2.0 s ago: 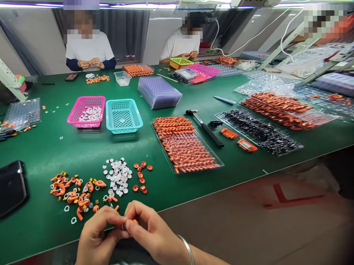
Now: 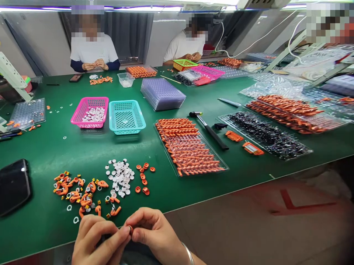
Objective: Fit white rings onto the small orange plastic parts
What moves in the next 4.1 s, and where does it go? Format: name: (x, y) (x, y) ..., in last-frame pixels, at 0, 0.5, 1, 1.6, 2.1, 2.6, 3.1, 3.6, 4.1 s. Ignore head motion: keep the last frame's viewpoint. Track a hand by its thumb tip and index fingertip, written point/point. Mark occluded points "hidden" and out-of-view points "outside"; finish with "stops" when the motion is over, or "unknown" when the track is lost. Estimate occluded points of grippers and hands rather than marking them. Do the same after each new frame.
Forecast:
orange earbud shell: (130, 230) (131, 231) (129, 230) (131, 232) (130, 229) (130, 230) (131, 233) (129, 237) (128, 240)
left hand: (118, 233)/(129, 229) (119, 234)/(129, 233) (118, 232)/(126, 232) (119, 233)/(129, 233) (118, 230)/(127, 229) (115, 233)/(128, 229) (126, 233)/(116, 227) (129, 245)/(128, 240) (123, 243)/(128, 236)
right hand: (130, 238)/(130, 225) (128, 238)/(130, 228) (131, 237)/(130, 228) (130, 239)/(133, 231) (131, 234)/(131, 225) (129, 238)/(132, 229) (130, 245)/(128, 228) (128, 250)/(128, 238) (125, 246)/(126, 246)

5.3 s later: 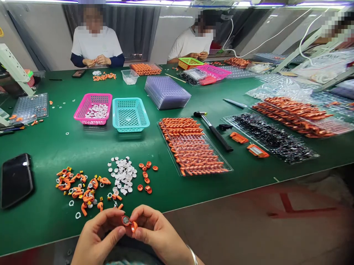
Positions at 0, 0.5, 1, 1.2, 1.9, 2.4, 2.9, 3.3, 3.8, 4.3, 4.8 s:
orange earbud shell: (131, 225) (129, 227) (129, 224) (130, 226) (134, 228) (130, 233) (133, 237) (132, 238) (130, 232) (127, 224) (127, 225)
left hand: (127, 227)/(125, 215) (127, 227)/(126, 223) (129, 228)/(124, 228) (128, 232)/(127, 234) (123, 232)/(128, 234) (129, 228)/(120, 233) (126, 233)/(127, 236) (129, 229)/(124, 235) (125, 228)/(130, 224) (122, 224)/(128, 221) (121, 224)/(127, 221)
right hand: (133, 235)/(132, 222) (130, 244)/(129, 225) (129, 237)/(132, 222) (128, 236)/(132, 223) (126, 232)/(126, 225) (125, 236)/(123, 228) (128, 232)/(127, 228) (129, 232)/(126, 232) (135, 227)/(130, 226) (133, 229)/(126, 227) (129, 232)/(125, 224)

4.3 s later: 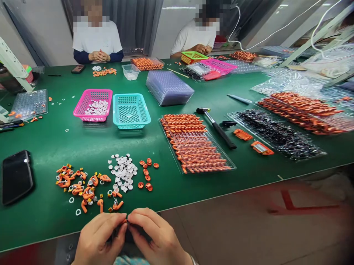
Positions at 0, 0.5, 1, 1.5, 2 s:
left hand: (122, 222)/(128, 218) (120, 222)/(127, 218) (121, 225)/(124, 216) (121, 227)/(126, 217) (125, 230)/(125, 219)

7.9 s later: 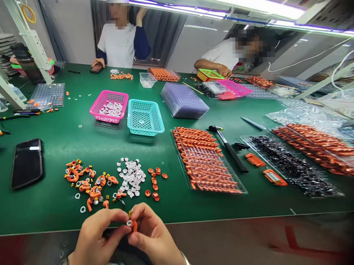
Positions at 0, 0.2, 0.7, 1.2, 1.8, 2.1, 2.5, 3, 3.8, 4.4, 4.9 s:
orange earbud shell: (133, 225) (134, 228) (138, 226) (141, 226) (140, 225) (138, 225) (142, 227) (153, 222) (155, 220) (151, 220) (149, 232)
small white ring: hidden hidden hidden hidden hidden hidden hidden hidden hidden (124, 201) (128, 214)
left hand: (124, 223)/(128, 220) (122, 229)/(133, 230) (121, 226)/(124, 218) (124, 229)/(128, 231) (121, 227)/(124, 237) (122, 228)/(124, 239) (117, 222)/(117, 234) (120, 185)/(121, 189) (118, 187)/(120, 192) (122, 195)/(125, 199) (125, 215)/(135, 214)
right hand: (133, 242)/(134, 221) (129, 245)/(135, 225) (135, 228)/(129, 229) (135, 225)/(136, 234) (130, 222)/(134, 232) (129, 224)/(133, 231) (136, 231)/(138, 237) (144, 221)/(146, 228) (146, 220)/(148, 227) (141, 219)/(142, 225) (141, 232)/(140, 235)

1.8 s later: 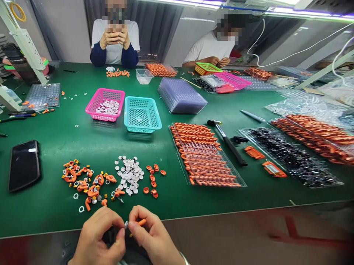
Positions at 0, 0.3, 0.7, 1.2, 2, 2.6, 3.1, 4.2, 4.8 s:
orange earbud shell: (138, 223) (136, 223) (139, 225) (151, 220) (153, 217) (148, 218) (147, 230) (141, 224) (143, 232)
small white ring: hidden hidden hidden hidden hidden (122, 200) (126, 213) (127, 224) (128, 229)
left hand: (119, 226)/(122, 235) (120, 226)/(122, 238) (116, 221)/(116, 233) (118, 184)/(119, 188) (116, 186)/(119, 191) (119, 194)/(123, 198) (123, 214)/(133, 212) (130, 227)/(131, 225) (123, 236)/(123, 222)
right hand: (127, 221)/(133, 230) (127, 223)/(132, 230) (134, 230)/(136, 235) (142, 220)/(144, 225) (144, 218)/(146, 224) (138, 217)/(140, 223) (139, 230)/(137, 233) (133, 222)/(135, 232) (134, 229)/(137, 237)

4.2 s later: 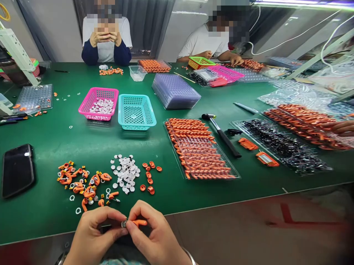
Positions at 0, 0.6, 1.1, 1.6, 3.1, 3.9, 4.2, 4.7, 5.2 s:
orange earbud shell: (137, 222) (139, 231) (142, 239) (141, 230) (146, 218) (148, 219) (147, 227) stops
small white ring: (123, 224) (124, 229) (126, 237) (135, 230) (135, 215) hidden hidden hidden hidden
left hand: (126, 227)/(127, 224) (120, 236)/(119, 222) unknown
right hand: (129, 222)/(132, 231) (131, 228)/(133, 236) (131, 237)/(133, 244) (141, 229)/(139, 233) (142, 215)/(141, 224) (138, 223)/(139, 226) (138, 234)/(140, 238) (140, 228)/(137, 228) (134, 231)/(134, 230)

